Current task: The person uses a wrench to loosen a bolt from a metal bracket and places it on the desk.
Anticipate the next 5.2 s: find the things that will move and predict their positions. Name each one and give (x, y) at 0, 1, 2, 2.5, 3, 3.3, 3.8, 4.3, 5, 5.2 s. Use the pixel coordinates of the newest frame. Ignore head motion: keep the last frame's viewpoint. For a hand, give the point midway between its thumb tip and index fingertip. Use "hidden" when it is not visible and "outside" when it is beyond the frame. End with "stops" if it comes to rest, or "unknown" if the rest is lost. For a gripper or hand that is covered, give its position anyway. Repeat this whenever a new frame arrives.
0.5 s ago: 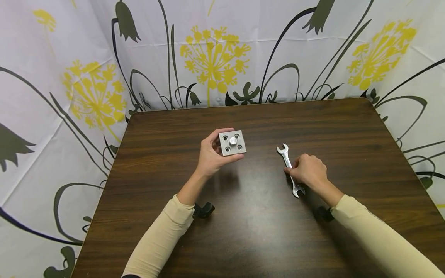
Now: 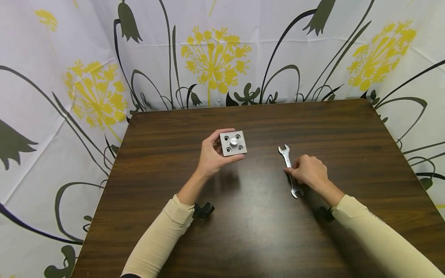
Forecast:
silver open-end wrench: (290, 170) (293, 195) stops
right hand: (280, 172) (228, 141) (227, 144) (226, 143) stops

